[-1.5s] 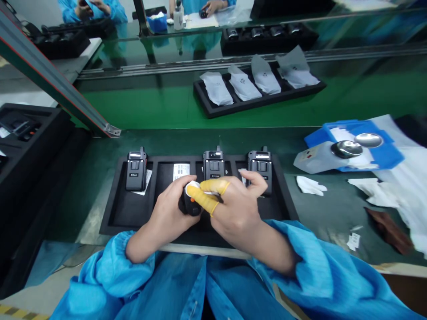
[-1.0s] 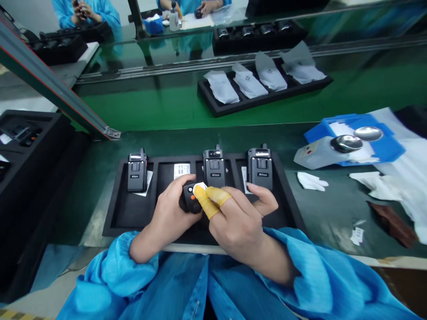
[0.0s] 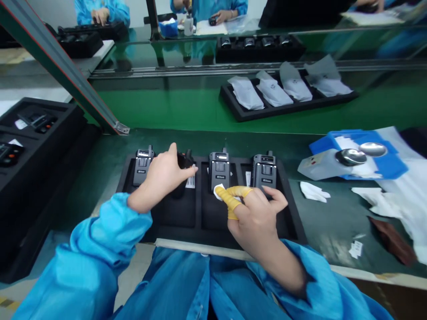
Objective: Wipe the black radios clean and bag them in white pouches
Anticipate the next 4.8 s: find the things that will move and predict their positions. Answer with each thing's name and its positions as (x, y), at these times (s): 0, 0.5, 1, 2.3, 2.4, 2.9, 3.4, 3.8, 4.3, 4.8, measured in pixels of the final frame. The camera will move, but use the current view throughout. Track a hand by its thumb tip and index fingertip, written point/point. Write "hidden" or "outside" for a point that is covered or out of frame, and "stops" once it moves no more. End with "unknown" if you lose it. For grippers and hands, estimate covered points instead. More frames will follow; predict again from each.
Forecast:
black radio: (142, 166) (148, 166) (143, 181) (146, 191) (145, 192) (148, 192) (148, 190) (148, 191) (142, 180) (147, 166)
small white wipe: (219, 191) (227, 195) (202, 178) (146, 178) (139, 181) (148, 182) (153, 182) (146, 178) (172, 182) (272, 188)
left hand: (193, 169)/(176, 151) (159, 163)/(143, 146) (151, 189)/(145, 165) (148, 199)/(149, 176) (150, 199)/(149, 175) (151, 198)/(149, 176) (150, 197)/(148, 174) (149, 199)/(149, 176) (150, 188)/(142, 163) (164, 159)/(155, 152)
right hand: (239, 209)/(227, 209) (246, 212)/(230, 209) (220, 186)/(204, 186) (161, 180)/(150, 186) (155, 181)/(148, 189) (161, 192)/(158, 207) (167, 188)/(164, 200) (159, 182)/(156, 193) (192, 186)/(174, 188) (275, 192)/(271, 183)

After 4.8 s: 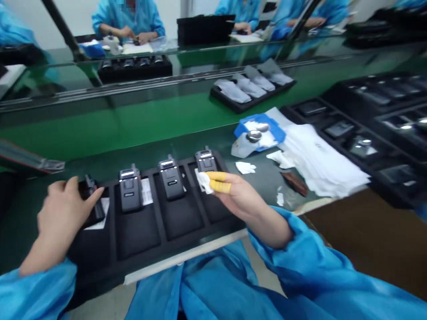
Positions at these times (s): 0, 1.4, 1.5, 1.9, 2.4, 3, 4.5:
small white wipe: (204, 181) (226, 199) (229, 195) (257, 131) (218, 146) (202, 151) (212, 149)
left hand: (107, 185)/(96, 181) (230, 192)/(222, 196) (231, 196)/(228, 193) (219, 210)/(220, 194) stops
right hand: (205, 184)/(202, 177) (237, 206)/(229, 200) (246, 196)/(234, 192) (264, 134)/(257, 132) (228, 147)/(219, 148) (214, 154)/(212, 163) (222, 154)/(217, 163)

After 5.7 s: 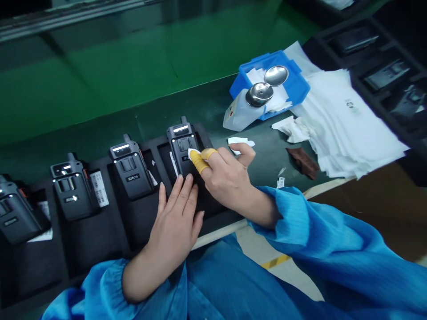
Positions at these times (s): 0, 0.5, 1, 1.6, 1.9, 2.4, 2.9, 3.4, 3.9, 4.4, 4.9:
small white wipe: (193, 153) (193, 152) (197, 152) (257, 89) (248, 93) (115, 153) (113, 148) (146, 147) (139, 175) (135, 174) (139, 173)
left hand: (198, 208)/(197, 185) (198, 209)/(198, 185) (198, 209)/(200, 185) (197, 209)/(199, 186) (183, 220)/(185, 196) (147, 217)/(145, 194) (148, 217)/(145, 195) (147, 218)/(144, 196) (145, 216)/(148, 202) stops
right hand: (203, 161)/(202, 172) (203, 161)/(203, 174) (211, 162)/(210, 175) (267, 97)/(258, 100) (253, 103)/(246, 99) (128, 157)/(132, 159) (124, 154)/(133, 162) (154, 156)/(157, 164) (145, 182)/(154, 191) (141, 184)/(150, 188) (147, 182)/(155, 188)

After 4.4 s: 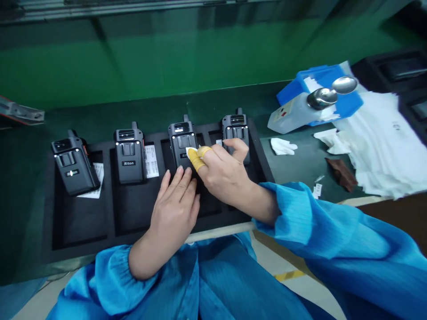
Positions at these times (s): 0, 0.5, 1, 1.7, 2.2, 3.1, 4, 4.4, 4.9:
small white wipe: (190, 151) (193, 152) (205, 129) (117, 141) (121, 133) (133, 136) (121, 164) (137, 161) (149, 143)
left hand: (195, 194)/(198, 179) (195, 194)/(199, 181) (143, 198)/(138, 177) (146, 200)/(141, 179) (146, 200)/(142, 180) (146, 200)/(142, 181) (144, 205)/(139, 186) (145, 205)/(139, 185) (124, 205)/(115, 185)
right hand: (198, 160)/(198, 168) (203, 160)/(203, 169) (217, 137)/(210, 144) (124, 140)/(132, 147) (129, 137)/(137, 145) (141, 141)/(145, 147) (134, 171)/(143, 181) (147, 169)/(152, 178) (159, 148)/(158, 152)

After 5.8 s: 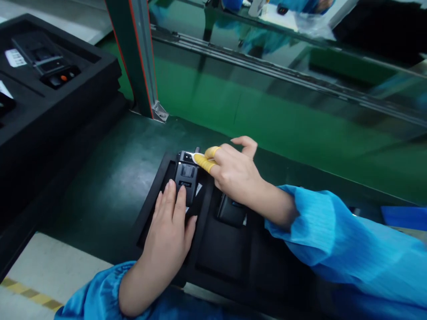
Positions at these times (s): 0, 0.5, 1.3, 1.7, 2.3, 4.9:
small white wipe: (196, 157) (200, 157) (183, 150) (199, 152) (178, 182) hidden
left hand: (191, 213)/(186, 186) (190, 214)/(194, 193) (188, 215)/(198, 196) (188, 216)/(198, 197) (189, 216)/(194, 198) (198, 216)/(190, 187)
right hand: (205, 160)/(200, 166) (211, 162)/(207, 170) (195, 155)/(193, 160) (211, 161)/(207, 170) (192, 190)/(194, 200) unknown

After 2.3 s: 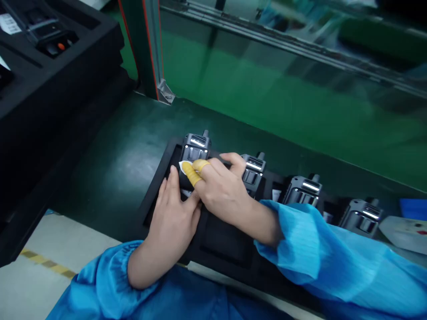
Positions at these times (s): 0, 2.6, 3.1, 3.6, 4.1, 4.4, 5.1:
small white wipe: (184, 165) hidden outside outside outside outside hidden
small white wipe: (393, 257) (393, 257) (393, 257) (396, 253) outside outside (383, 209)
left hand: (195, 200)/(200, 183) (204, 200)/(198, 170) (259, 252)/(280, 258) (310, 288)/(340, 304) outside/(387, 295) (358, 315)/(362, 273) (357, 309)/(358, 270)

